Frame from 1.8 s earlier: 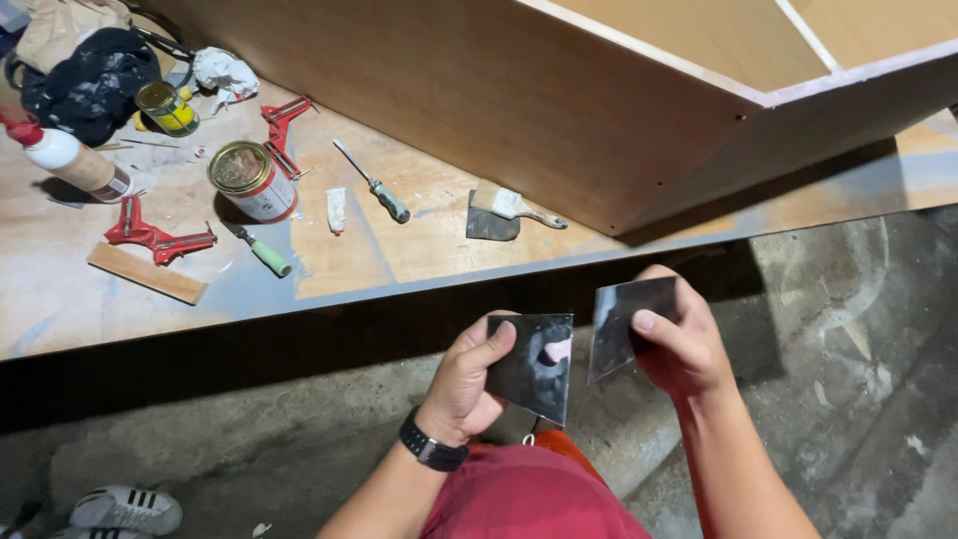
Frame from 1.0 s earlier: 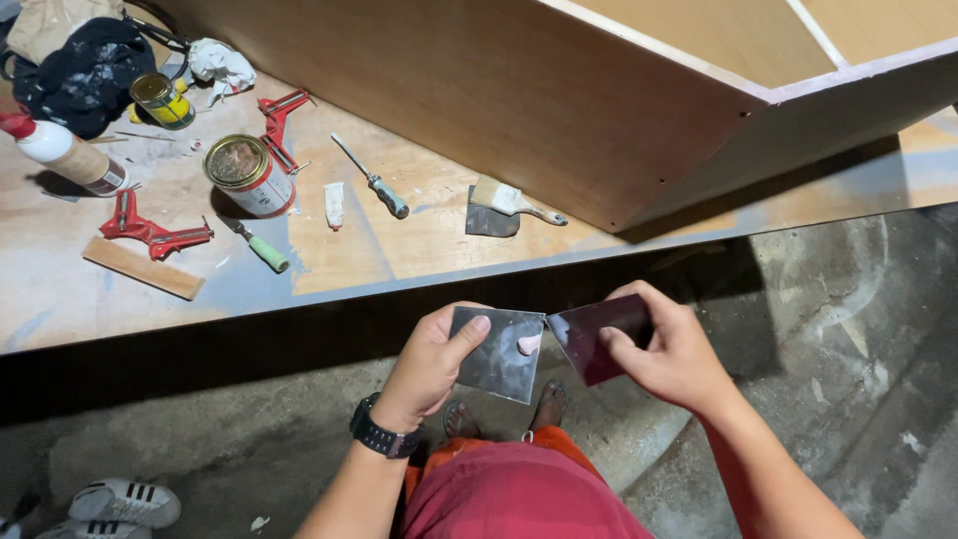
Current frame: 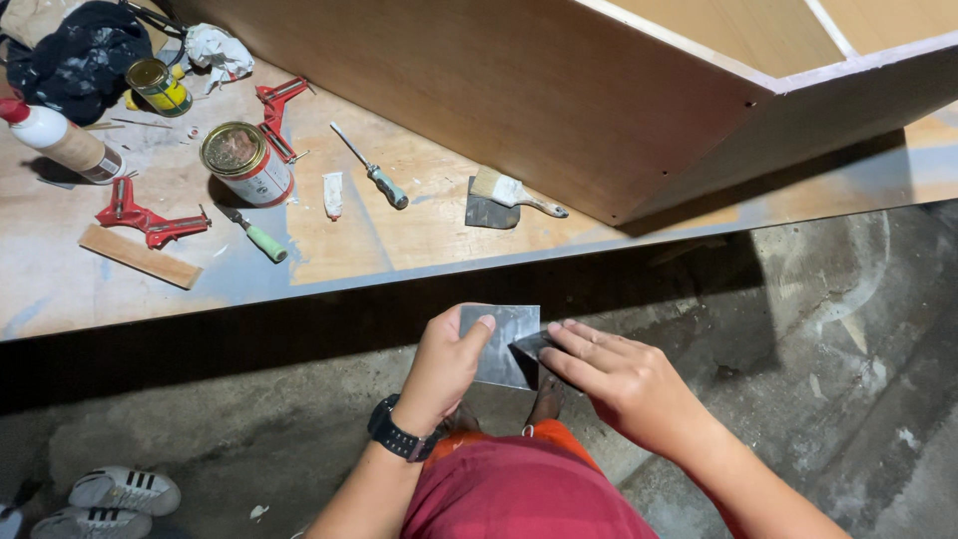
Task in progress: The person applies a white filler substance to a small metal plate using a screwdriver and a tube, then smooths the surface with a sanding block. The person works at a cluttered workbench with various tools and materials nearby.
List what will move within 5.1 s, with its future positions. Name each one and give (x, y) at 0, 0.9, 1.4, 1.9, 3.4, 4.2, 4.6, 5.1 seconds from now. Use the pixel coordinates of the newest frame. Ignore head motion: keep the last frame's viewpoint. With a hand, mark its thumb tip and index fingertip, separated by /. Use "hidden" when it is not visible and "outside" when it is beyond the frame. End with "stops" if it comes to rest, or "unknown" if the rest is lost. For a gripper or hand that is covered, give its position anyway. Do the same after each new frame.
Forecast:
dark rectangular metal scraper blade: (555, 356) (573, 366) (567, 356) (579, 354) (576, 355) (580, 342) (601, 336) (580, 322)
left hand: (489, 315)/(501, 319) (497, 326)/(499, 335) (498, 322)/(500, 331) (505, 330)/(509, 332) (493, 324)/(493, 334) (489, 318)/(500, 304) (504, 327)/(513, 307) (490, 321)/(508, 310)
right hand: (606, 364)/(548, 357) (596, 382)/(548, 375) (590, 369)/(540, 366) (598, 384)/(555, 368) (593, 383)/(552, 369) (634, 390)/(573, 348) (600, 334)/(588, 323) (576, 316)/(558, 304)

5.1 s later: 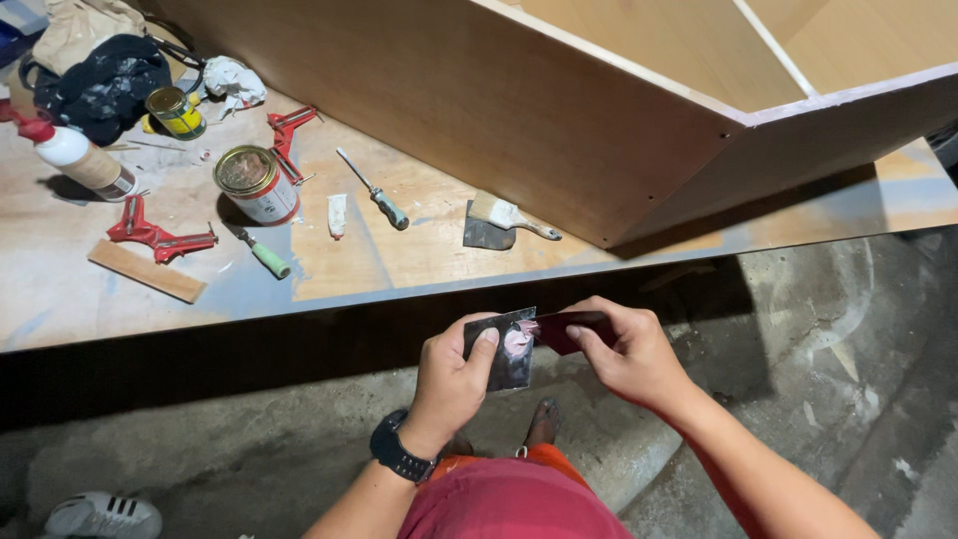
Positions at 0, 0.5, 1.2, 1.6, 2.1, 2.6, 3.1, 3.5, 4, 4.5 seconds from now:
square metal plate with filler smear: (500, 352) (497, 363) (495, 359) (478, 321) (512, 335) (517, 354) (502, 355) stops
dark rectangular metal scraper blade: (573, 332) (549, 339) (543, 349) (569, 350) (569, 351) (625, 329) (580, 367) (605, 339) (581, 353) (572, 350)
left hand: (488, 331)/(504, 321) (483, 324)/(502, 336) (481, 321)/(497, 341) (453, 280)/(473, 282) (493, 308)/(507, 303) (498, 314)/(508, 315) (484, 313)/(493, 312) (482, 305)/(493, 306) (491, 325)/(504, 324) (487, 324)/(499, 318)
right hand: (569, 327)/(552, 315) (553, 333)/(537, 329) (544, 351)/(536, 354) (577, 349)/(555, 330) (569, 413)/(555, 360) (627, 333)/(625, 313) (578, 357)/(569, 330) (614, 336)/(615, 302) (587, 349)/(584, 325) (579, 367)/(563, 349)

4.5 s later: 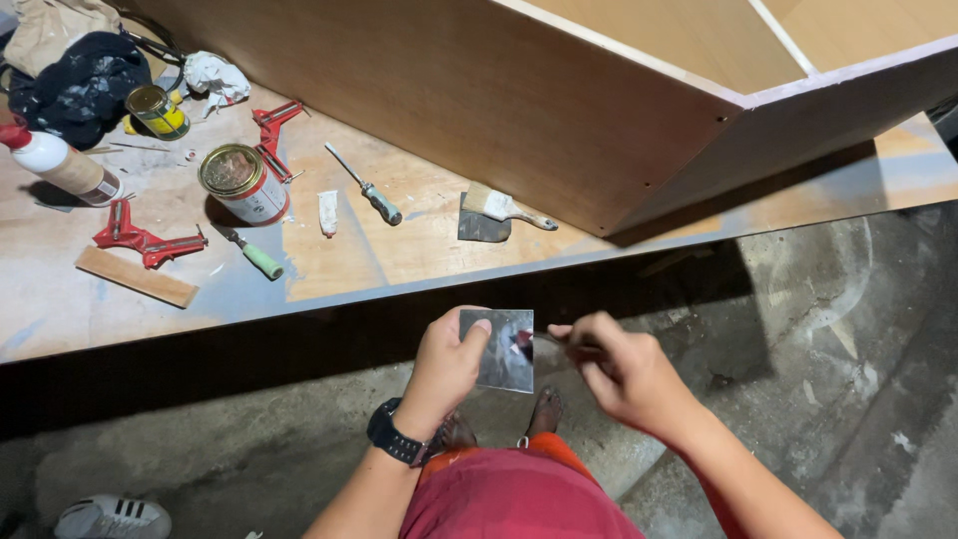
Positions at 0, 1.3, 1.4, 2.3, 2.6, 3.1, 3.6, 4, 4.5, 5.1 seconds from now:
square metal plate with filler smear: (497, 349) (548, 352) (565, 350) (656, 335) (645, 340) (609, 299) (673, 304) (701, 331) (694, 314) (692, 313)
dark rectangular metal scraper blade: (569, 346) (625, 359) (655, 353) (739, 341) (715, 345) (725, 342) (734, 324) (839, 332) (804, 340) (784, 330)
left hand: (482, 322)/(495, 314) (542, 322)/(547, 327) (560, 317)/(565, 322) (653, 313)/(665, 310) (637, 319)/(654, 313) (592, 275)/(602, 266) (660, 277)/(666, 274) (695, 294)/(705, 286) (684, 280)/(690, 271) (693, 280)/(700, 276)
right hand: (577, 362)/(560, 345) (649, 371)/(602, 363) (705, 373)/(635, 356) (739, 336)/(723, 326) (706, 337)/(692, 332) (734, 346)/(712, 326) (742, 357)/(735, 325) (852, 331)/(838, 309) (828, 326)/(820, 304) (793, 326)/(793, 311)

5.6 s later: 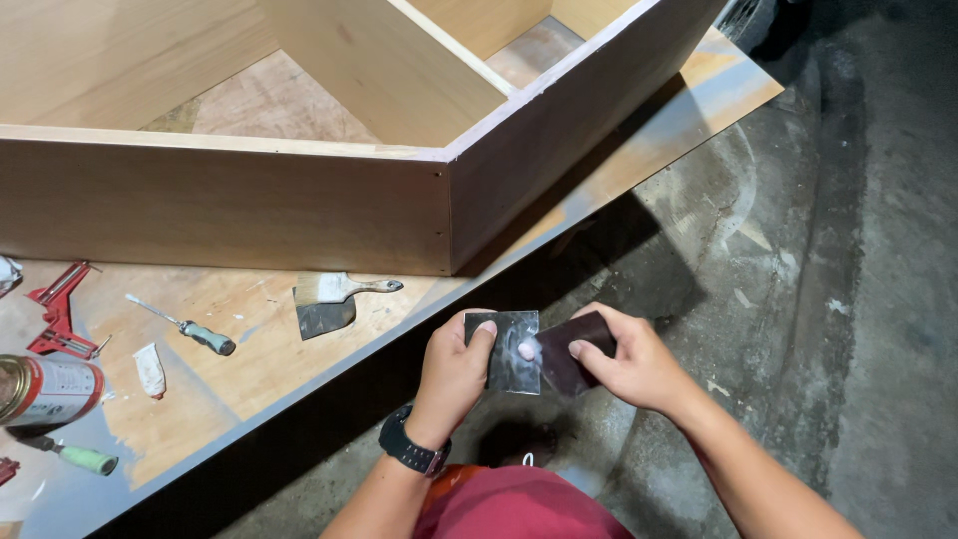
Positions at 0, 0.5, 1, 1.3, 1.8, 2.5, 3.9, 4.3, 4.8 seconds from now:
square metal plate with filler smear: (503, 352) (525, 339) (602, 318) (623, 287) (669, 186) (644, 127) (639, 169) (605, 174) (604, 172)
dark rectangular metal scraper blade: (576, 353) (595, 339) (681, 309) (700, 283) (754, 174) (731, 67) (711, 103) (667, 119) (631, 147)
left hand: (487, 324)/(501, 317) (508, 312)/(518, 319) (584, 292)/(592, 297) (609, 261)/(618, 265) (660, 159)/(666, 166) (619, 109)/(627, 107) (612, 157)/(614, 149) (577, 164)/(580, 158) (570, 155)/(574, 146)
right hand: (578, 347)/(565, 331) (641, 357)/(575, 346) (706, 330)/(661, 317) (742, 310)/(684, 288) (785, 193)/(733, 178) (764, 79)/(721, 78) (743, 115)/(704, 122) (700, 116)/(665, 132) (663, 159)/(620, 156)

